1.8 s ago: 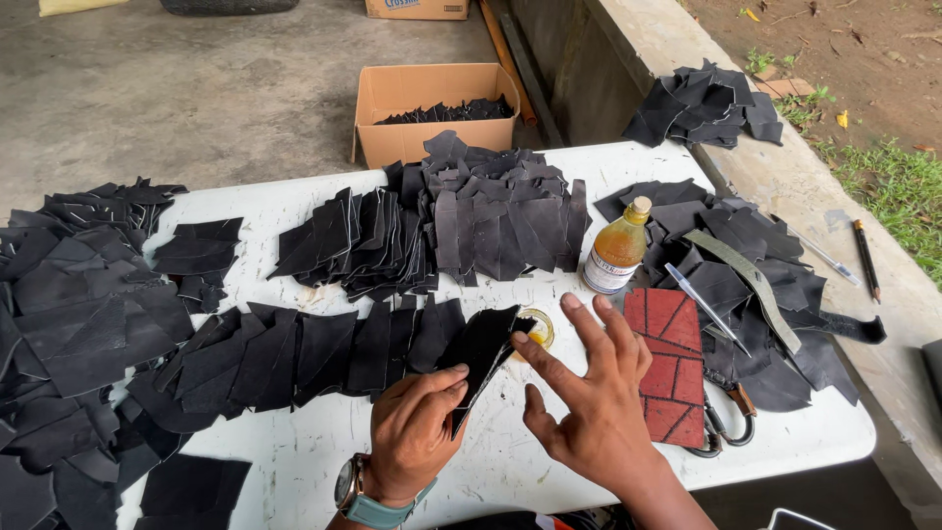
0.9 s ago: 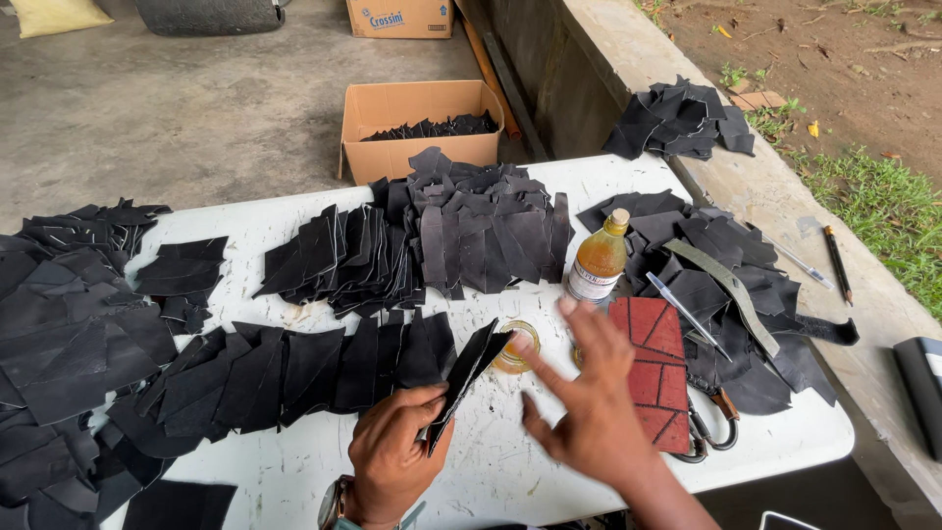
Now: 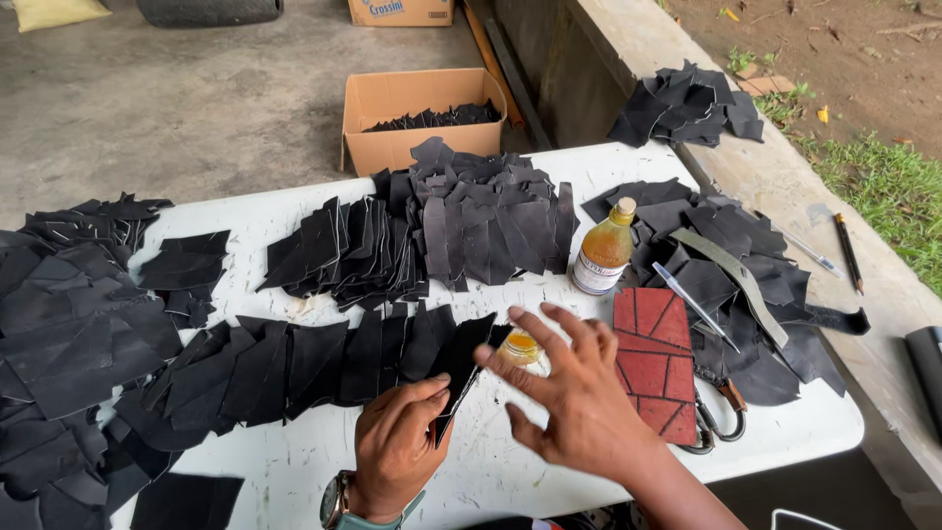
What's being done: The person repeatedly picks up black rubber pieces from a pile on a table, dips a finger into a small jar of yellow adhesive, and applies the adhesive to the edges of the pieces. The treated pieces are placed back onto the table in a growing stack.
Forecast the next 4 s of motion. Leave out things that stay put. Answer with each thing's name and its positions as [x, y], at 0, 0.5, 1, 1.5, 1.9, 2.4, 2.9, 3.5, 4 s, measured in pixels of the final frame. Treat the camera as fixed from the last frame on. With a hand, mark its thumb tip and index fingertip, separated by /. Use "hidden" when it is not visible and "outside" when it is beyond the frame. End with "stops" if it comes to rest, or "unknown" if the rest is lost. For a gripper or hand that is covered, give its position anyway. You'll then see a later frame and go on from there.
bunch of black rubber pieces: [461, 368] [463, 369] [456, 374] [459, 367] [352, 359] [183, 393] [371, 465] [424, 465] [438, 484]
left hand: [449, 393]/[436, 400] [448, 395]/[435, 404] [442, 390]/[422, 402] [456, 383]/[436, 384] [338, 358]/[318, 354] [179, 380]/[167, 363] [390, 442]/[414, 407] [451, 433]/[460, 387] [416, 336]/[394, 307]
right hand: [514, 414]/[485, 357] [528, 370]/[505, 305] [519, 388]/[508, 327] [480, 437]/[457, 382] [517, 410]/[546, 330] [531, 385]/[576, 299] [515, 383]/[548, 302] [520, 382]/[547, 302] [510, 385]/[535, 304]

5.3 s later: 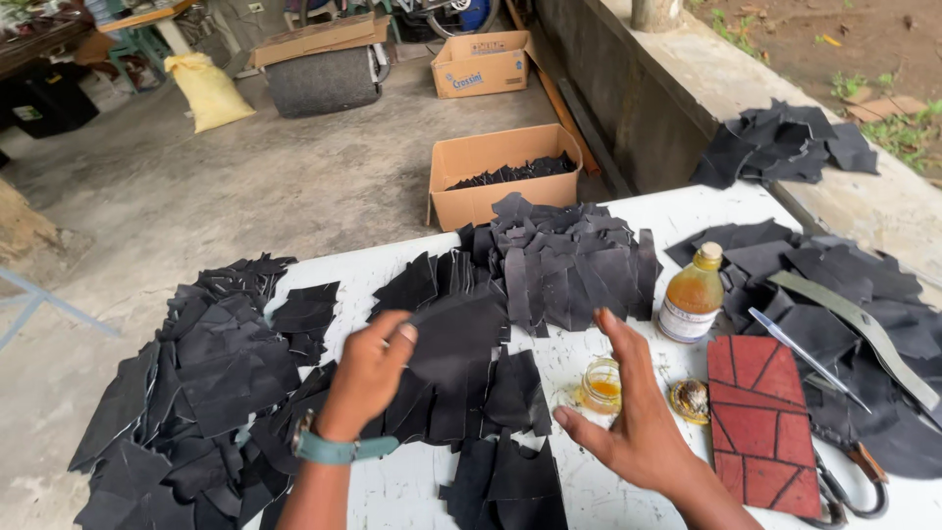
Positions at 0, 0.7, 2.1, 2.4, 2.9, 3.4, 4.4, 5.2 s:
bunch of black rubber pieces: [453, 342] [547, 405] [549, 448] [547, 456] [558, 450] [561, 446] [511, 410] [519, 408]
left hand: [409, 333]/[414, 324] [535, 426]/[509, 344] [520, 435]/[515, 398] [511, 457]/[501, 405] [522, 468]/[537, 429] [535, 441]/[536, 419] [492, 421]/[479, 421] [503, 423]/[491, 427]
right hand: [563, 412]/[609, 315] [605, 369]/[653, 312] [579, 423]/[596, 350] [581, 427]/[596, 358] [598, 411]/[616, 346] [597, 406]/[616, 339] [617, 430]/[587, 396] [581, 444]/[570, 364]

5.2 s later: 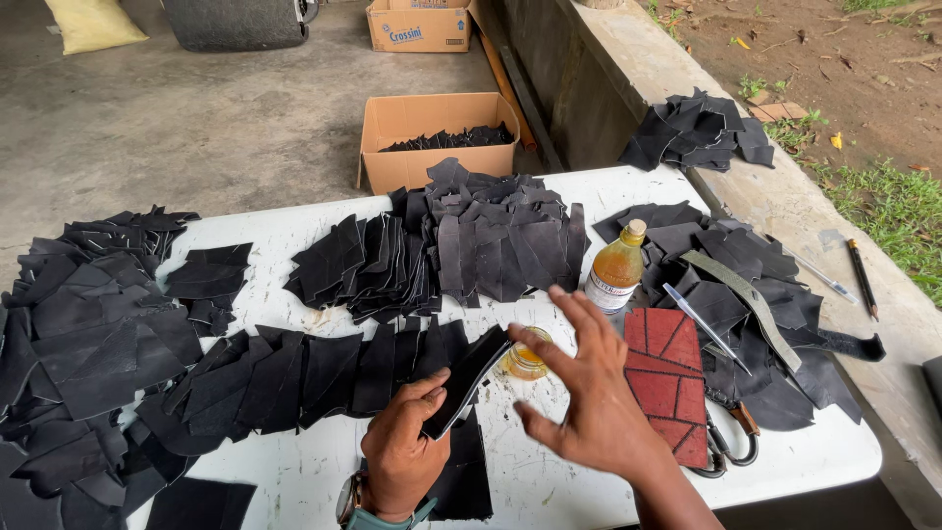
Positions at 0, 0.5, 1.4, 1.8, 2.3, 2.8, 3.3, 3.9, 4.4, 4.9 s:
right hand: [524, 412]/[516, 334] [526, 397]/[521, 331] [524, 399]/[521, 338] [490, 417]/[501, 333] [511, 402]/[499, 350] [544, 371]/[535, 357] [497, 420]/[492, 340] [509, 403]/[559, 301] [528, 393]/[532, 303] [549, 396]/[527, 362]

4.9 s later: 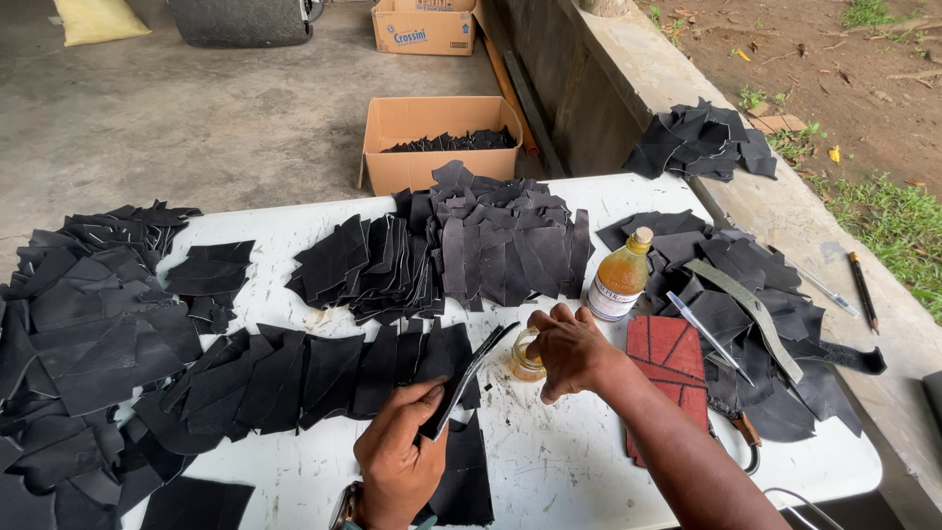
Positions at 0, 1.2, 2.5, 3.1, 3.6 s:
bunch of black rubber pieces: [465, 378] [483, 373] [478, 385] [476, 391] [481, 394]
right hand: [552, 402]/[529, 367] [494, 472]/[466, 394] [476, 472]/[460, 408] [500, 444]/[488, 390] [542, 416]/[553, 350]

